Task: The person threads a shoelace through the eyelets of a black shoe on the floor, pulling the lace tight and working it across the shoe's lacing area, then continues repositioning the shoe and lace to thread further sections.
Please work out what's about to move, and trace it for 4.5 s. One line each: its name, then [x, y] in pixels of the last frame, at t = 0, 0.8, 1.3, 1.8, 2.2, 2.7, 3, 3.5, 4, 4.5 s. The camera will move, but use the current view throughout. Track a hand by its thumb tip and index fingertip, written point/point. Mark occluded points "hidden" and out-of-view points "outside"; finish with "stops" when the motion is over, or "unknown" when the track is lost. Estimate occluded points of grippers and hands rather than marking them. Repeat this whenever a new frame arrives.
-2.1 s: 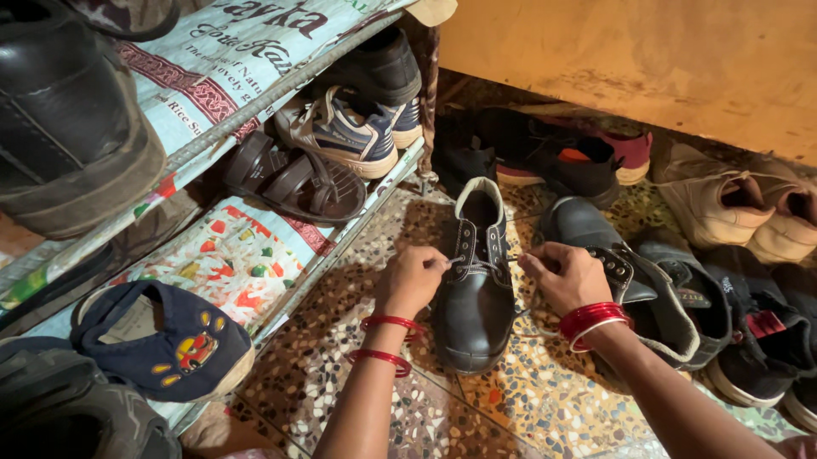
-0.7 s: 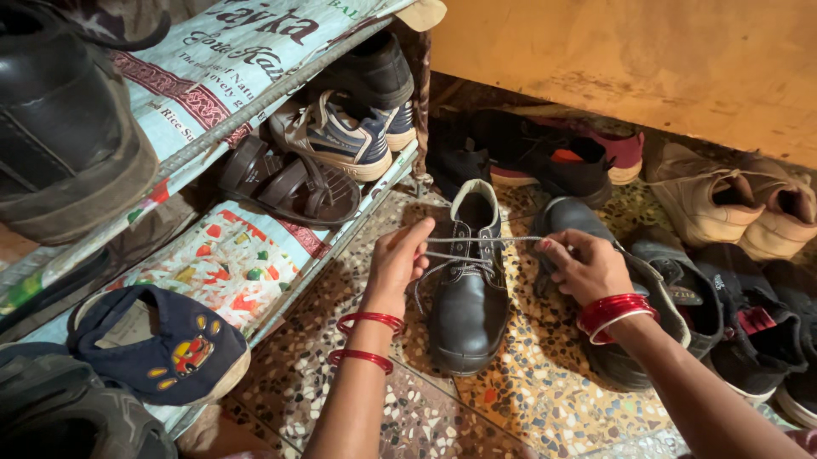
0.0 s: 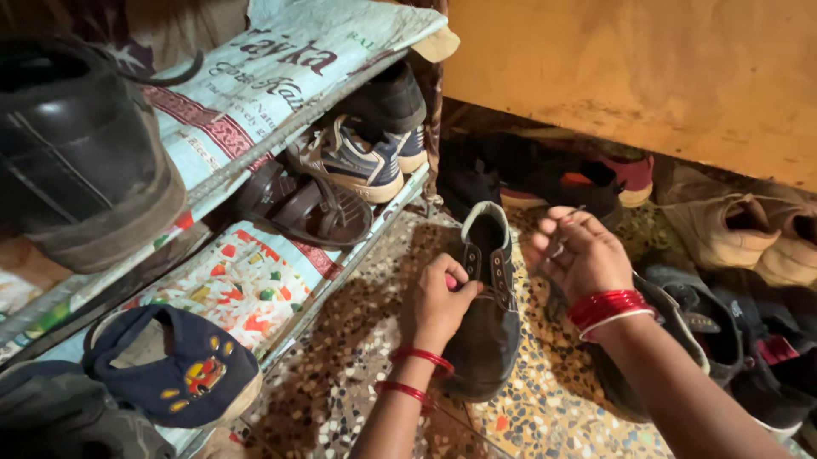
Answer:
grey shoelace: [500, 278] [475, 274] [473, 274] [459, 273] [453, 262] [471, 276] [475, 277] [469, 268] [474, 277] [475, 277]
left hand: [480, 282]/[461, 278] [461, 268]/[453, 253] [463, 268]/[460, 257] [425, 246]/[429, 251] [359, 215]/[367, 212] [443, 255]/[441, 242] [451, 259]/[449, 261] [424, 243]/[420, 241] [438, 261]/[430, 244] [448, 262]/[450, 267]
right hand: [568, 218]/[558, 216] [483, 262]/[483, 263] [476, 264]/[480, 263] [477, 274]/[476, 262] [499, 268]/[482, 251] [516, 277]/[499, 253] [516, 279]/[503, 254] [507, 285]/[499, 256] [511, 278]/[502, 256] [508, 275]/[499, 258]

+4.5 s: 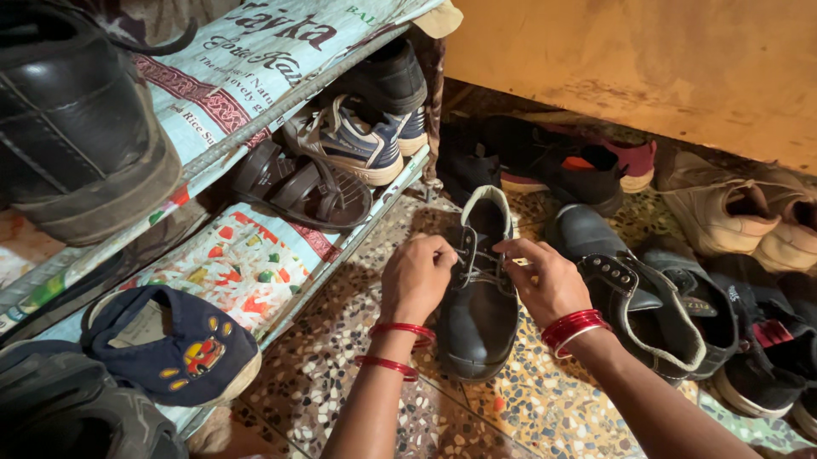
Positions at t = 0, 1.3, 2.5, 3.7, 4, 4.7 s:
grey shoelace: [475, 268] [489, 259] [477, 265] [489, 267] [490, 266] [494, 263]
left hand: [447, 252]/[449, 258] [497, 244]/[500, 230] [418, 215]/[438, 212] [479, 256]/[474, 258] [484, 260]/[479, 262] [488, 263]/[482, 263]
right hand: [508, 266]/[499, 249] [492, 272]/[502, 270] [514, 302]/[505, 301] [498, 275]/[497, 265] [500, 270]/[503, 268] [508, 263]/[512, 262]

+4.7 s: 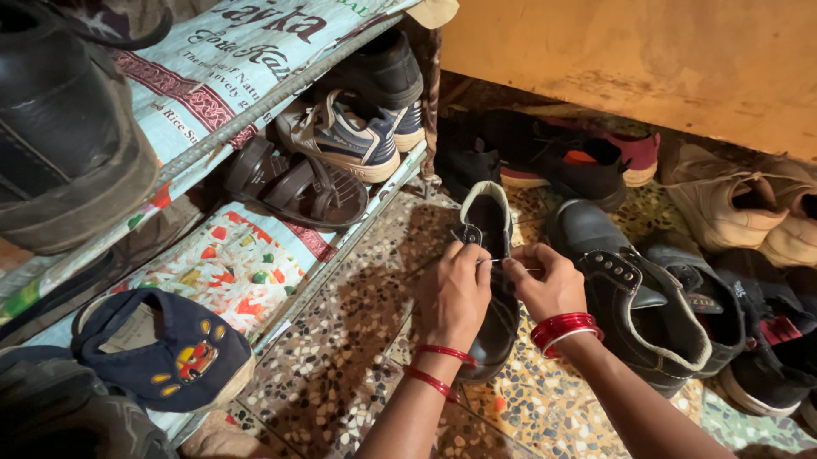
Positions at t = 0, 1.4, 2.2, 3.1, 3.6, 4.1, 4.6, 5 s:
grey shoelace: [495, 261] [508, 262] [508, 258] [508, 277] [511, 273] [518, 258] [501, 266] [496, 261]
left hand: [488, 262]/[482, 261] [501, 262]/[502, 252] [485, 263]/[479, 252] [490, 299]/[486, 258] [491, 294]/[469, 244] [486, 293]/[465, 242] [476, 235]/[473, 212] [442, 205]/[448, 188]
right hand: [510, 261]/[514, 260] [513, 262]/[514, 258] [607, 231]/[597, 232] [548, 295]/[532, 304] [571, 252]/[558, 267] [550, 260]/[539, 246] [527, 264]/[520, 243] [559, 220]/[557, 192]

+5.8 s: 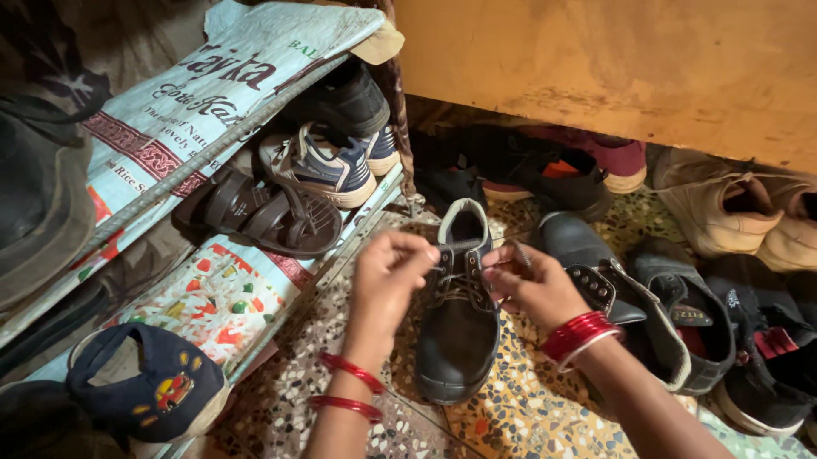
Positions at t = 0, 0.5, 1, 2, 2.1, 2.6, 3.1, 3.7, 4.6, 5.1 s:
black leather shoe with pale collar: [458, 303] [465, 306] [467, 302] [475, 304] [475, 303] [476, 302] [470, 304] stops
grey shoelace: [460, 278] [466, 272] [467, 274] [479, 273] [483, 267] [484, 267] [489, 266] [495, 261] [499, 265] [500, 271]
left hand: [433, 251]/[426, 249] [455, 281]/[446, 275] [452, 276]/[457, 265] [474, 266]/[467, 269] [474, 266]/[470, 268] [479, 269]/[475, 264] [477, 274]/[467, 245] [452, 271]/[448, 245] [491, 247]/[492, 213] [497, 302]/[507, 284]
right hand: [489, 270]/[485, 265] [462, 275]/[486, 264] [482, 274]/[487, 264] [491, 275]/[489, 261] [490, 275]/[489, 262] [487, 275]/[490, 260] [512, 249]/[507, 252] [614, 211]/[606, 208] [541, 249]/[531, 243] [541, 236]/[534, 204]

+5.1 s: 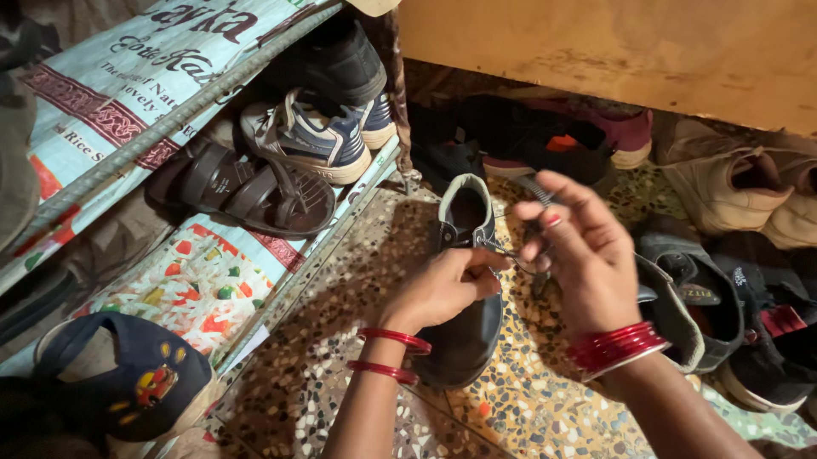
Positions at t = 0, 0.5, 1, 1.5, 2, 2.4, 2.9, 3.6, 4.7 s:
grey shoelace: [503, 252] [500, 255] [460, 251] [456, 239] [458, 240] [450, 249] [448, 254] [444, 261] [440, 246]
left hand: [499, 286]/[508, 266] [474, 261]/[488, 243] [452, 222]/[456, 233] [433, 229]/[436, 222] [457, 242]/[440, 240] [434, 241]/[431, 235] [435, 239]/[432, 235] [437, 239]/[433, 234] [342, 190]/[352, 195]
right hand: [552, 215]/[544, 180] [550, 212]/[536, 189] [479, 261]/[467, 253] [476, 238]/[475, 231] [471, 240]/[465, 230] [461, 242]/[464, 235] [453, 240]/[460, 236] [451, 246]/[454, 237] [503, 258]/[472, 232]

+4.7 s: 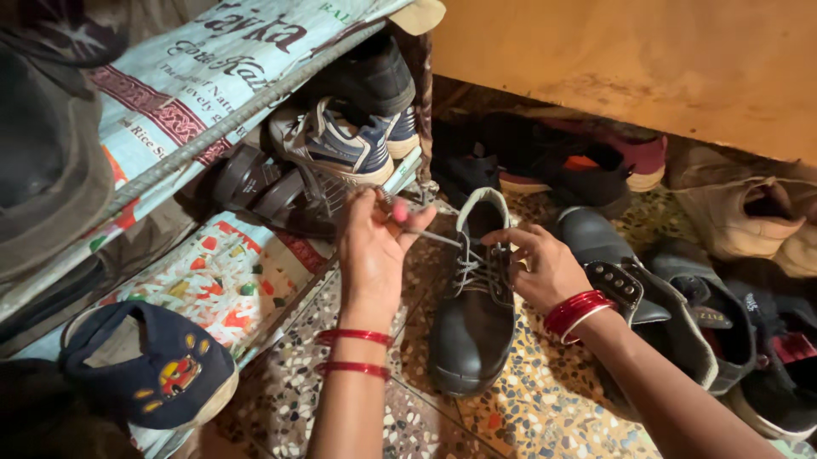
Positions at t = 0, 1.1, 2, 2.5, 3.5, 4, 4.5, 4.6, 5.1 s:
black leather shoe with pale collar: [476, 296] [475, 290] [491, 277] [486, 280] [475, 296] [501, 343] [494, 345] [494, 344] [467, 345]
grey shoelace: [460, 252] [479, 267] [497, 274] [500, 237] [482, 243] [474, 248] [463, 284] [467, 284] [479, 300]
left hand: [368, 193]/[378, 198] [446, 233]/[454, 244] [485, 284]/[507, 259] [471, 202]/[495, 235] [428, 169]/[463, 199] [418, 165]/[453, 171] [417, 225]/[415, 198] [425, 232]/[416, 199] [461, 274]/[434, 217]
right hand: [517, 268]/[488, 241] [521, 276]/[515, 259] [499, 295]/[486, 270] [511, 295]/[503, 233] [483, 301]/[488, 254] [481, 288]/[505, 268] [502, 322]/[494, 285] [507, 323]/[497, 285] [498, 334]/[507, 296]

